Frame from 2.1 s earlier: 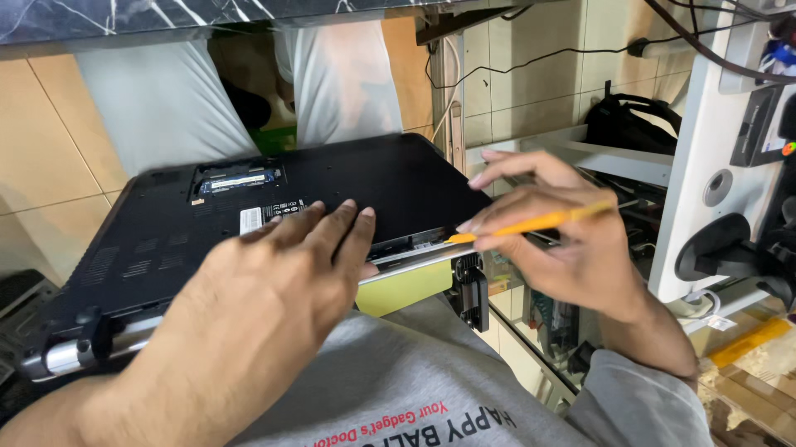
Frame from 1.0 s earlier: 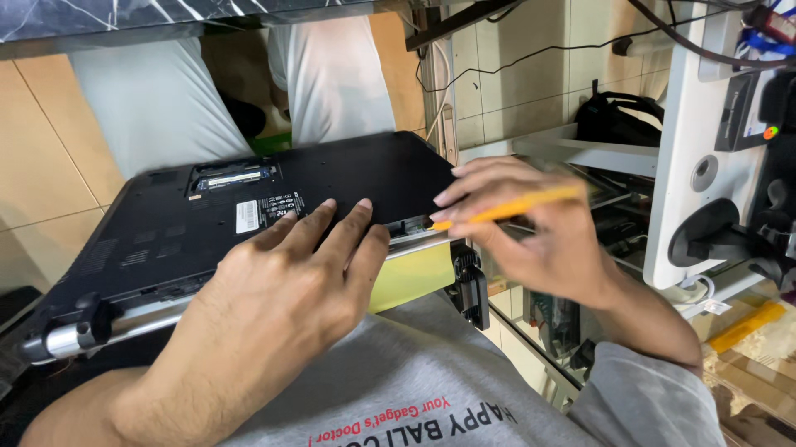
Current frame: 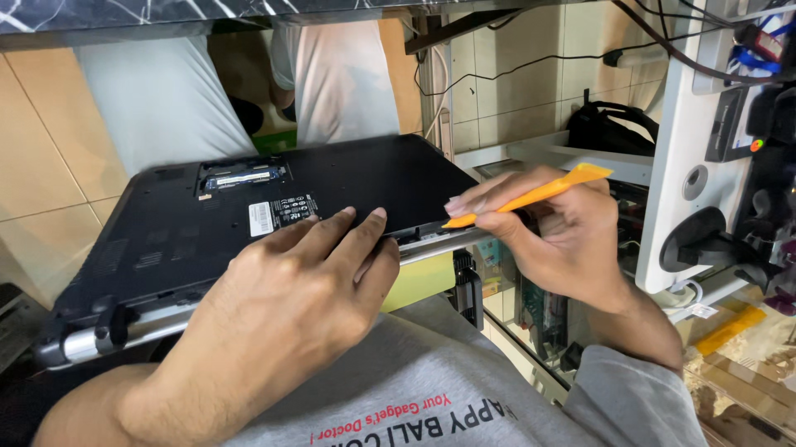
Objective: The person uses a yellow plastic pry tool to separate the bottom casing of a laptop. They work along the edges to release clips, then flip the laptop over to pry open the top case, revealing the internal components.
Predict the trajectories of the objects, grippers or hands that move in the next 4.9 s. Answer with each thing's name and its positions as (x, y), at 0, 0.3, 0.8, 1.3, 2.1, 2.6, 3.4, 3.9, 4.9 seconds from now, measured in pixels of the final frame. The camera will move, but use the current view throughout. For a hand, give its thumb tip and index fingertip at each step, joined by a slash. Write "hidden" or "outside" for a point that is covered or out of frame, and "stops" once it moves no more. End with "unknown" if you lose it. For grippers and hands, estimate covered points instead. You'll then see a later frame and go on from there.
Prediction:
black laptop with yellow sticky note: (281, 216) (282, 215) (282, 216) (281, 219) (282, 239) (281, 241) (286, 237) stops
yellow plastic pry tool: (530, 196) (534, 212) (525, 219) (516, 239) (510, 233) (520, 215) (518, 228) (502, 224) (527, 225)
left hand: (353, 284)/(377, 254) (354, 285)/(379, 259) (365, 287)/(383, 259) (340, 300)/(366, 260) (194, 292)/(164, 276) (192, 290)/(172, 278) (183, 273)/(172, 274) (173, 273)/(165, 277) (174, 280)/(157, 272)
right hand: (479, 221)/(476, 215) (484, 237)/(484, 228) (459, 237)/(462, 248) (465, 246)/(462, 257) (460, 253)/(461, 258) (470, 248)/(471, 239) (469, 253)/(468, 257) (452, 257)/(449, 255) (478, 249)/(479, 253)

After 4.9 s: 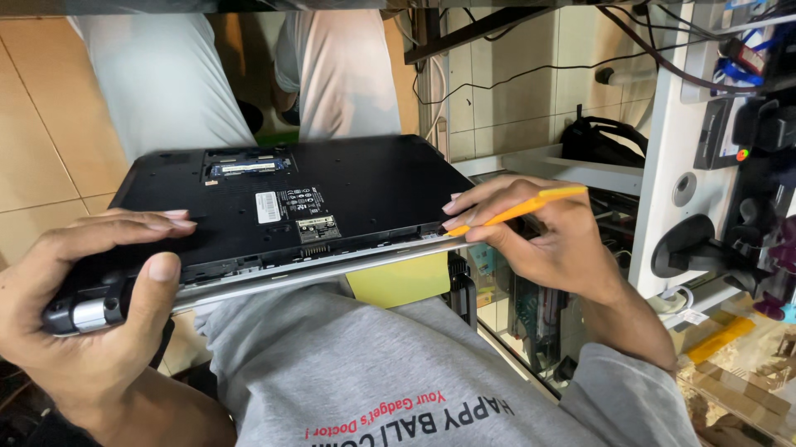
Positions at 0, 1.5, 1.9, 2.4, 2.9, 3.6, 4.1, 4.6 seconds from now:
black laptop with yellow sticky note: (286, 212) (284, 216) (279, 214) (275, 214) (281, 217) (279, 219) (281, 219) (279, 228)
yellow plastic pry tool: (519, 209) (507, 217) (491, 204) (490, 201) (479, 230) (473, 233) (459, 203) (471, 221)
left hand: (170, 252)/(152, 244) (157, 246)/(145, 243) (161, 250)/(143, 237) (171, 253)/(146, 240) (165, 253)/(148, 239) (157, 249)/(136, 236) (152, 246)/(134, 231) (152, 241)/(135, 221)
right hand: (471, 232)/(472, 237) (462, 250)/(461, 240) (444, 237)/(456, 230) (448, 236)/(454, 230) (433, 257)/(433, 250) (424, 260)/(432, 251) (414, 244)/(428, 244) (418, 249)/(433, 246)

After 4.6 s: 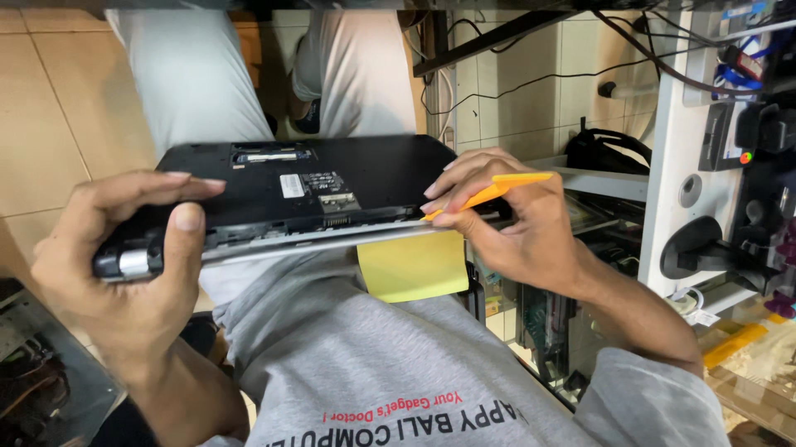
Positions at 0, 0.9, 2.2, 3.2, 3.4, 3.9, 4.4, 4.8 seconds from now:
black laptop with yellow sticky note: (307, 196) (286, 204) (284, 193) (299, 183) stops
yellow plastic pry tool: (485, 194) (467, 176) (438, 179) (490, 164) (494, 163) (491, 173) (497, 169) (497, 198)
left hand: (192, 203)/(176, 187) (186, 205)/(165, 190) (181, 201)/(158, 187) (205, 209)/(175, 187) (200, 218)/(170, 199) (196, 226)/(167, 205) (197, 226)/(165, 201) (193, 217)/(164, 197)
right hand: (434, 220)/(449, 218) (420, 211)/(438, 206) (396, 225)/(410, 215) (443, 200)/(460, 196) (446, 196)/(464, 191) (456, 204)/(460, 199) (462, 204)/(464, 198) (447, 226)/(453, 221)

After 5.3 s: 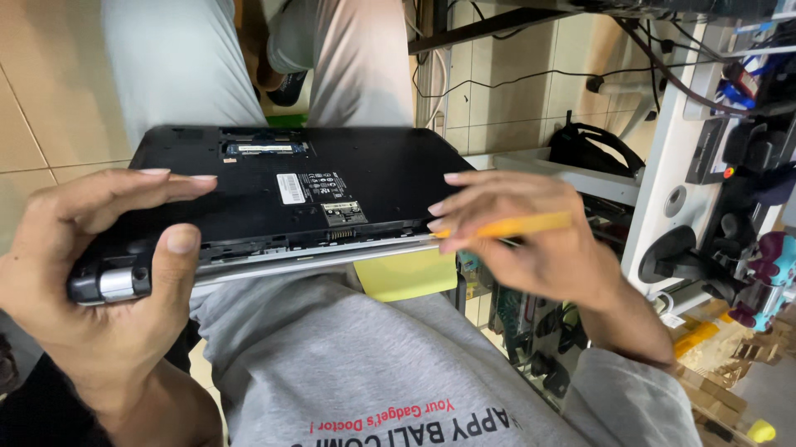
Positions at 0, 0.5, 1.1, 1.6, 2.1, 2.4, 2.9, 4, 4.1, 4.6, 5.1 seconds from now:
black laptop with yellow sticky note: (307, 196) (302, 199) (298, 193) (294, 192) (290, 194) (289, 192) (291, 191) (294, 182) stops
yellow plastic pry tool: (505, 227) (494, 222) (488, 211) (491, 198) (488, 203) (481, 196) (456, 175) (475, 181) (477, 177) (484, 184) (512, 156)
left hand: (189, 223)/(143, 195) (177, 213)/(139, 188) (186, 206)/(143, 175) (170, 211)/(124, 177) (165, 203)/(116, 167) (159, 197)/(113, 163) (162, 198)/(114, 159) (181, 223)/(120, 163) (181, 223)/(120, 163) (179, 223)/(118, 163) (187, 223)/(125, 164)
right hand: (456, 252)/(455, 246) (439, 246)/(447, 241) (434, 238)/(447, 240) (433, 235)/(448, 224) (426, 233)/(449, 223) (416, 230)/(440, 220) (398, 220)/(423, 217) (417, 219)/(433, 218) (418, 211)/(439, 218) (429, 213)/(438, 206) (447, 191)/(476, 183)

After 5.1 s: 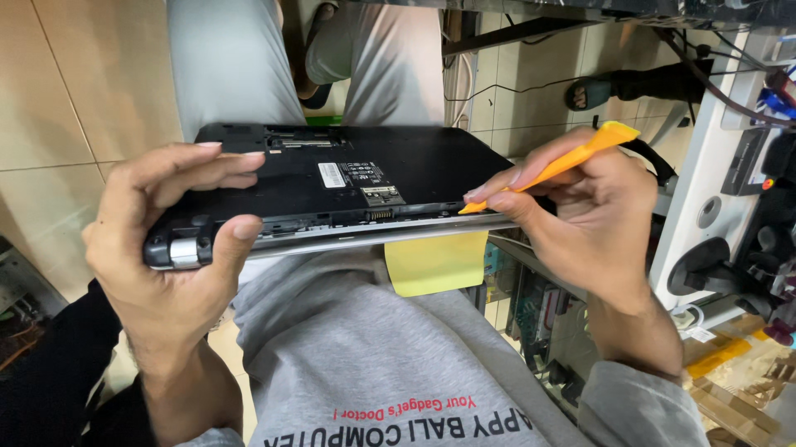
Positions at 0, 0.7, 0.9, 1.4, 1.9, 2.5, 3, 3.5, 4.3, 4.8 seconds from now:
yellow plastic pry tool: (555, 168) (517, 185) (511, 187) (505, 182) (492, 196) (498, 204) (494, 247) (463, 175) (461, 170) (493, 211)
left hand: (260, 220)/(209, 166) (258, 234)/(207, 174) (257, 230)/(207, 172) (261, 230)/(207, 174) (259, 228)/(212, 172) (259, 229)/(212, 171) (253, 231)/(209, 168) (251, 226)/(204, 171) (248, 221)/(204, 167) (244, 234)/(198, 165)
right hand: (490, 198)/(518, 191) (457, 218)/(478, 211) (452, 220)/(468, 222) (450, 218)/(464, 219) (446, 243)/(452, 223) (441, 241)/(451, 231) (442, 241)/(440, 244) (415, 223)/(436, 215) (419, 219)/(442, 204) (427, 231)/(461, 218)

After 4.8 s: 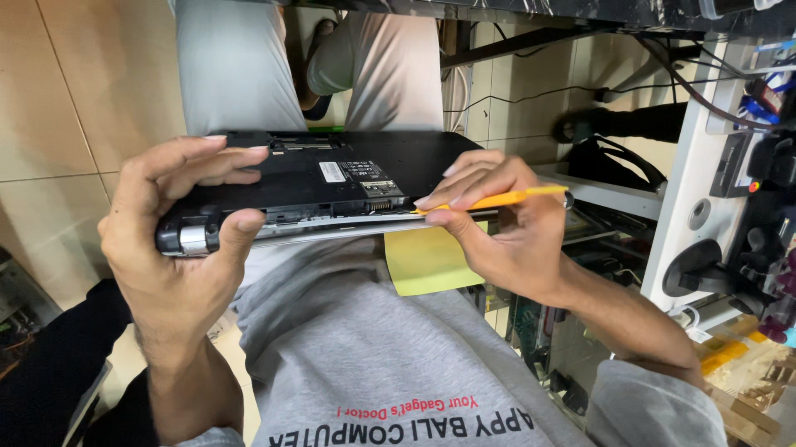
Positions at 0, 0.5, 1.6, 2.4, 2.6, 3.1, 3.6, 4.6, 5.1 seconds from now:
black laptop with yellow sticky note: (348, 184) (349, 185) (345, 194) (340, 193) (341, 196) (333, 198) (337, 200) stops
yellow plastic pry tool: (491, 201) (484, 183) (452, 195) (452, 204) (446, 184) (451, 230) (420, 161) (448, 206) (403, 165)
left hand: (260, 219)/(217, 156) (263, 217)/(215, 155) (265, 227)/(216, 163) (261, 226)/(211, 160) (253, 223)/(209, 163) (251, 220)/(205, 160) (257, 232)/(206, 164) (262, 238)/(207, 166) (258, 242)/(208, 172)
right hand: (430, 222)/(461, 209) (425, 220)/(435, 209) (392, 224)/(409, 219) (388, 230)/(410, 216) (381, 222)/(399, 210) (386, 232)/(414, 235) (378, 204)/(403, 199) (390, 228)/(418, 215) (367, 222)/(386, 204)

